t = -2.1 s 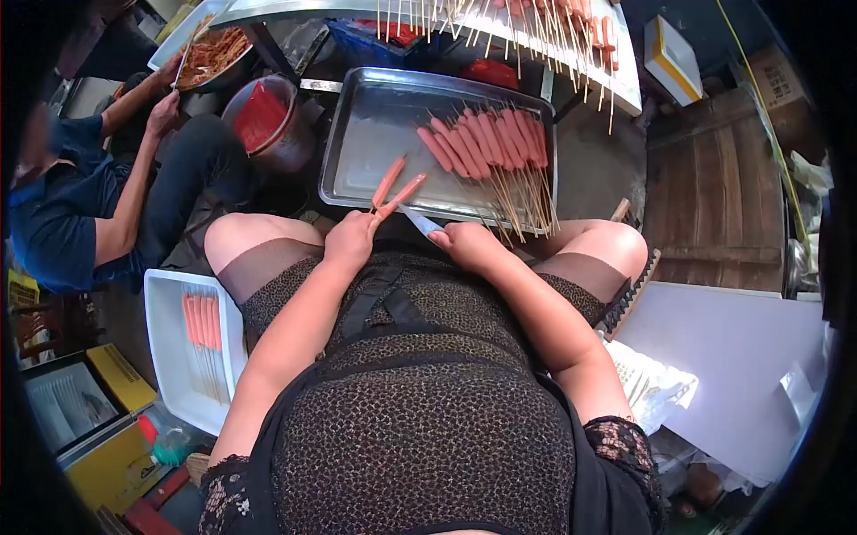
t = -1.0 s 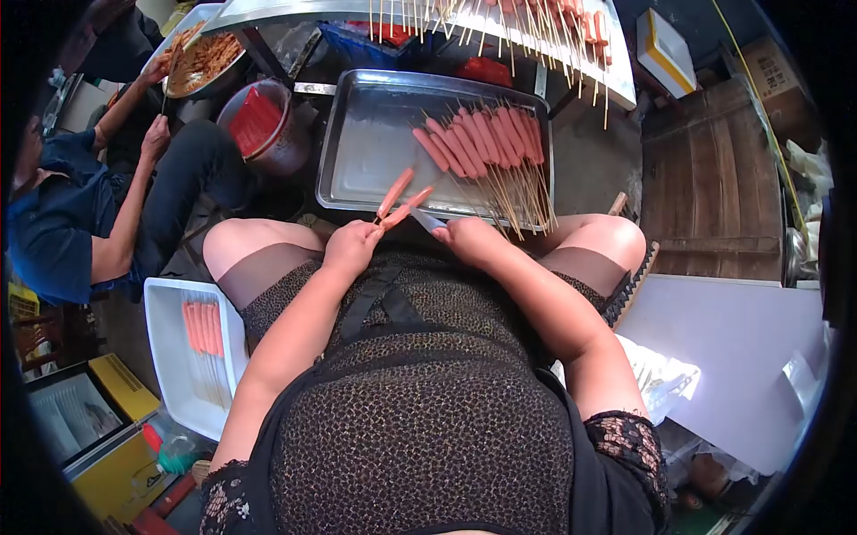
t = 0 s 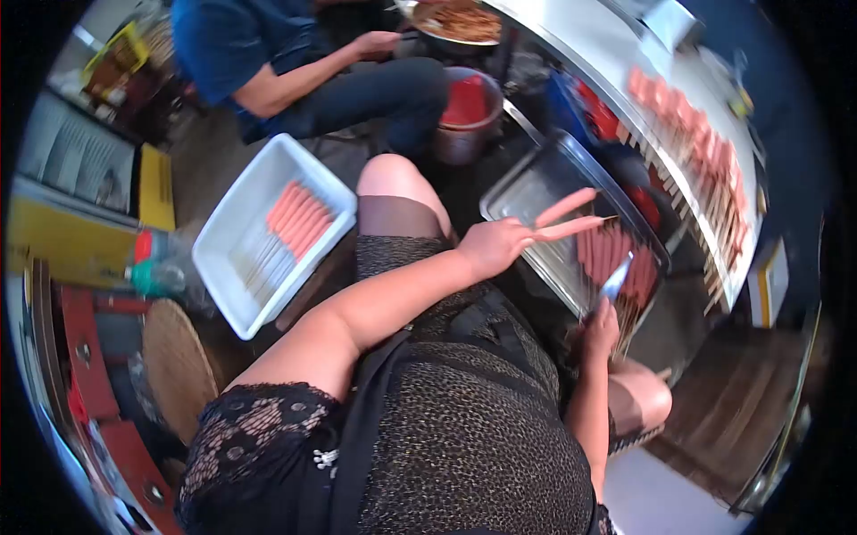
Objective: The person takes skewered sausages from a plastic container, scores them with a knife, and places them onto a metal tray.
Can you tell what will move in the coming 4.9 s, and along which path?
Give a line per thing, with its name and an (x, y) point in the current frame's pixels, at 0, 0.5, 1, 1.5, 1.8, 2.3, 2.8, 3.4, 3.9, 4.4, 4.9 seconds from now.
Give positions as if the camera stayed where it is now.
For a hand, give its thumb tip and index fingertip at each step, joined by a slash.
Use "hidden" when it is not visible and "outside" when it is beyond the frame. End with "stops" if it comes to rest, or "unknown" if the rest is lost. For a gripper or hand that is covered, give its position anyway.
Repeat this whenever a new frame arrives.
small kitchen knife: (615, 282) (601, 275) (596, 277) (580, 273) (580, 275) (574, 279) (608, 262) (660, 291) (656, 284) (632, 284) (612, 281)
pair of skewered sausages: (568, 218) (253, 141) (271, 188) (275, 190) (284, 183) (284, 183) hidden hidden hidden hidden hidden
pink skewered sausage: (593, 249) (593, 249) (593, 249) (593, 249) (593, 249) (593, 249) (593, 249) (593, 249) (589, 243) (560, 227) (584, 249)
pink skewered sausage: (584, 236) (584, 236) (584, 236) (584, 236) (584, 236) (584, 236) (584, 236) (584, 236) (580, 228) (556, 211) (560, 217)
left hand: (529, 245)/(531, 239) (246, 196)/(244, 183) (257, 219)/(258, 213) (258, 206)/(254, 194) (292, 195)/(281, 178) (298, 190)/(286, 172) (289, 174)/(281, 156) (582, 283)/(574, 264) (581, 267)/(576, 271) (539, 234)/(536, 240) (550, 254)/(548, 254)
right hand: (603, 298)/(592, 309) (595, 292)/(585, 307) (590, 296)/(585, 311) (576, 293)/(571, 310) (575, 294)/(570, 312) (568, 300)/(569, 315) (601, 285)/(592, 299) (651, 307)/(638, 317) (647, 303)/(635, 314) (625, 304)/(616, 315) (607, 301)/(599, 313)

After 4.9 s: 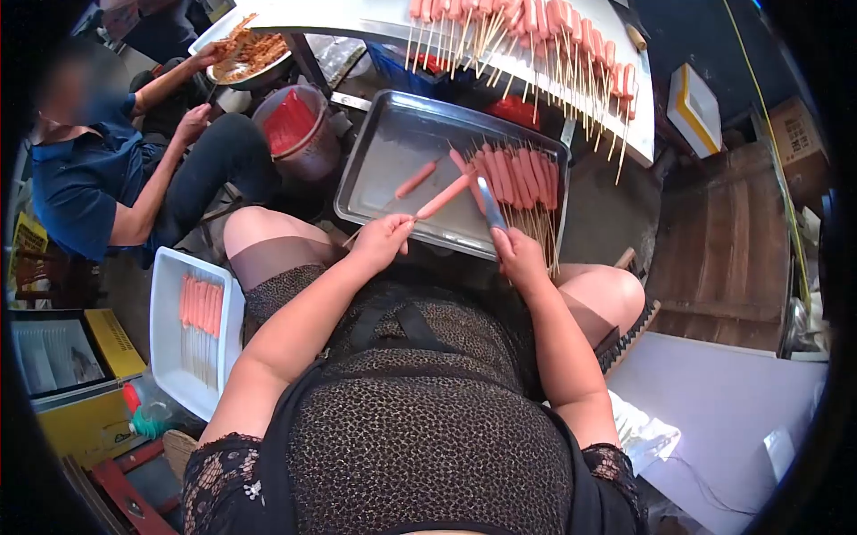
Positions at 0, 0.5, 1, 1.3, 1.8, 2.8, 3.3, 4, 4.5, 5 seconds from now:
small kitchen knife: (491, 210) (442, 247) (436, 244) (433, 243) (438, 235) (441, 245) (453, 243) (470, 222) (443, 230) (435, 228)
pink skewered sausage: (443, 197) (439, 225) (429, 219) (428, 218) (425, 222) (429, 233) (430, 235) (427, 214) (425, 211) (424, 221)
left hand: (409, 223)/(411, 223) (411, 246)/(411, 248) (406, 241)/(408, 245) (406, 241)/(407, 246) (403, 244)/(406, 248) (405, 252)/(407, 256) (405, 253)/(407, 257) (406, 242)/(404, 243) (401, 235)/(400, 238) (403, 245)/(402, 248)
right hand: (495, 233)/(498, 247) (450, 260)/(463, 272) unknown

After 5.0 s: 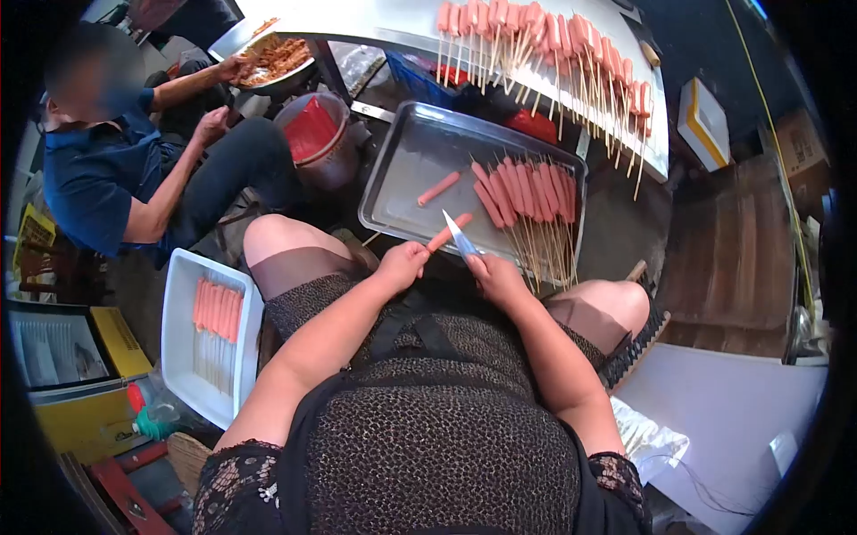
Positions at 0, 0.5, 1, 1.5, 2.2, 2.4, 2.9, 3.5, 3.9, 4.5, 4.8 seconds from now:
small kitchen knife: (461, 239) (449, 265) (459, 254) (468, 256) (494, 248) (490, 235) (462, 253) (465, 254) (466, 255) (507, 226) (514, 230)
pink skewered sausage: (449, 233) (448, 236) (448, 238) (449, 246) (448, 242) (445, 233) (455, 241) (452, 243) (454, 245) (453, 214) (398, 169)
left hand: (427, 255)/(426, 259) (427, 256)/(428, 259) (426, 260)/(427, 263) (426, 265)/(428, 268) (426, 263)/(427, 268) (424, 254)/(425, 261) (431, 259)/(433, 266) (429, 261)/(427, 266) (430, 262)/(431, 269) (424, 237)/(426, 244) (374, 189)/(382, 182)
right hand: (470, 262)/(479, 275) (458, 276)/(471, 285) (463, 269)/(474, 276) (468, 261)/(481, 272) (497, 251)/(497, 272) (494, 251)/(497, 272) (469, 268)/(479, 280) (468, 267)/(476, 278) (471, 263)/(480, 274) (507, 244)/(505, 262) (514, 251)/(513, 271)

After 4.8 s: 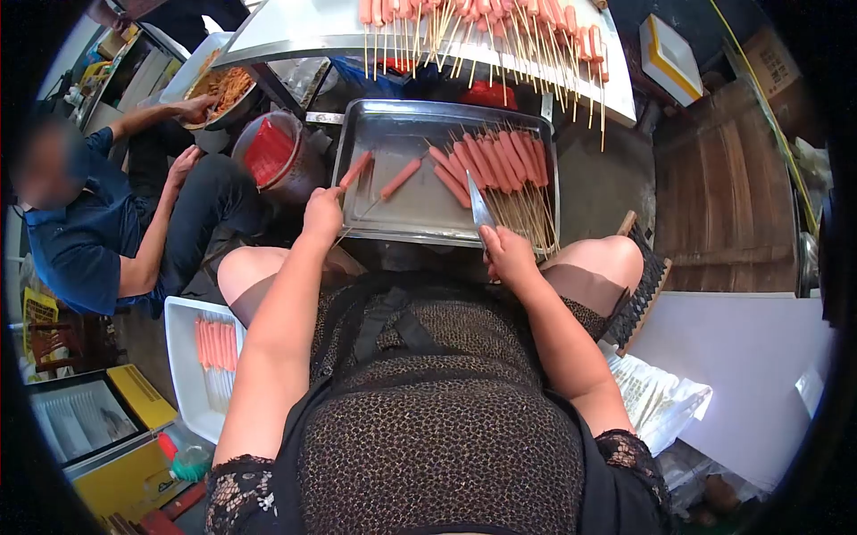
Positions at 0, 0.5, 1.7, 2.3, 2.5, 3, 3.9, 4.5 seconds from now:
small kitchen knife: (479, 209) (474, 212) (437, 252) (452, 235) (449, 236) (465, 222) (432, 240) (441, 238)
pink skewered sausage: (400, 178) (402, 180) (430, 233) (425, 239) stops
left hand: (335, 197)/(341, 188) (381, 207)/(379, 204) (409, 257)/(411, 263) stops
right hand: (482, 230)/(487, 251) (479, 233)/(485, 254) (444, 259)/(459, 265) (450, 246)/(463, 253) (451, 247)/(463, 253) (469, 232)/(478, 253) (437, 256)/(451, 262) (449, 247)/(461, 257)

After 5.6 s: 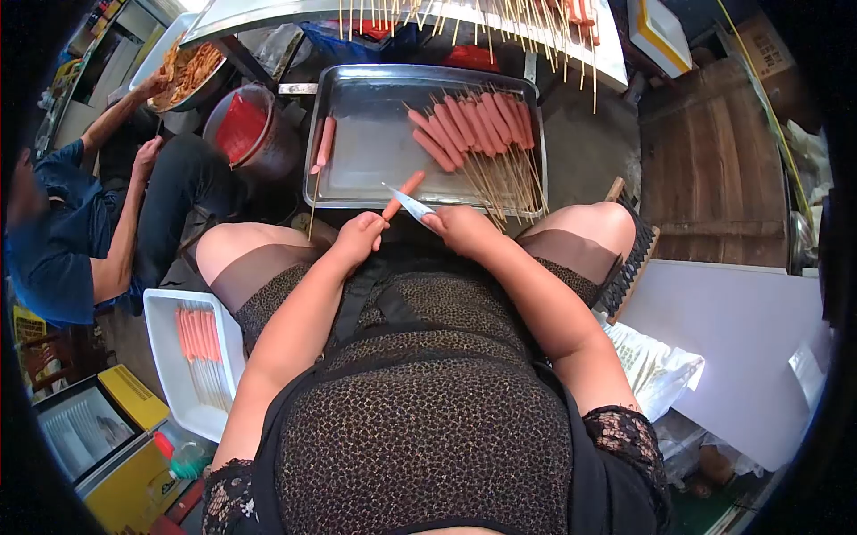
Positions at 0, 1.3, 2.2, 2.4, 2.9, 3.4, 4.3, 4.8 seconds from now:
small kitchen knife: (412, 206) (430, 200) (505, 155) (505, 151) (497, 149) (490, 156) (417, 221) (412, 221)
pink skewered sausage: (403, 195) (403, 201) (342, 134) stops
pair of skewered sausages: (437, 146) (437, 146) (437, 146) (437, 146) (427, 141) (393, 144) (398, 188) (396, 187)
left hand: (383, 221)/(386, 227) (382, 227)/(386, 235) (391, 171)/(393, 148) (458, 172)/(459, 175) (445, 171)/(443, 175) (380, 182)/(383, 186) (381, 218)/(379, 225) (379, 216)/(379, 227)
right hand: (426, 217)/(441, 227) (437, 205)/(449, 213) (508, 173)/(505, 196) (507, 170)/(504, 193) (501, 168)/(499, 192) (494, 176)/(493, 199) (427, 233)/(444, 243) (422, 235)/(439, 241)

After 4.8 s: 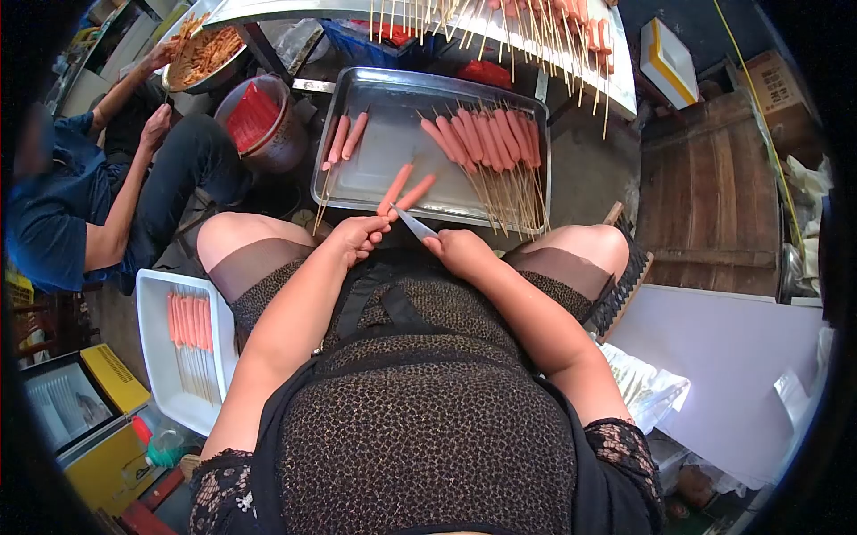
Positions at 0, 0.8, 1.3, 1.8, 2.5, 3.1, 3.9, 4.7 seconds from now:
small kitchen knife: (418, 227) (432, 219) (444, 214) (465, 197) (420, 223) (422, 227) (443, 220) (446, 219)
right hand: (427, 241)/(442, 249) (442, 229)/(455, 238) (451, 225)/(463, 236) (468, 211)/(475, 235) (431, 238)/(447, 245) (433, 240)/(449, 248) (451, 230)/(464, 239) (453, 227)/(466, 243)

